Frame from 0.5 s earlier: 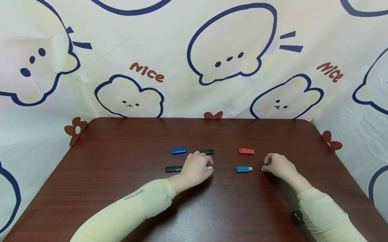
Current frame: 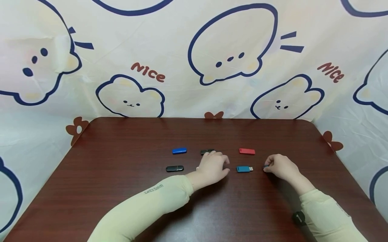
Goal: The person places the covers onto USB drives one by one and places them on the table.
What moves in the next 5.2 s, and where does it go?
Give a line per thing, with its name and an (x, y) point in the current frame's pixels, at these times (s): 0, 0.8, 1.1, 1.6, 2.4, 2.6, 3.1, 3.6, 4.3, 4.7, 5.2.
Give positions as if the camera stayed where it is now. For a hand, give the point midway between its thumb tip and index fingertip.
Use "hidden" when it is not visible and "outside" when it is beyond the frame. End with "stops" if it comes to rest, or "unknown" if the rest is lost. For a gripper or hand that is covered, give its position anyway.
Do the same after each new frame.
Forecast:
teal USB cap: (266, 167) (267, 168) (267, 168) (264, 168) (254, 168) (252, 167) (251, 166) (248, 166) stops
left hand: (225, 167) (241, 168) (239, 169) (238, 168) (232, 166) (231, 166) (233, 167) (235, 168) (236, 169) (235, 167) (235, 166)
right hand: (261, 169) (263, 170) (263, 171) (260, 170) (249, 167) (248, 166) (246, 165) (244, 166) stops

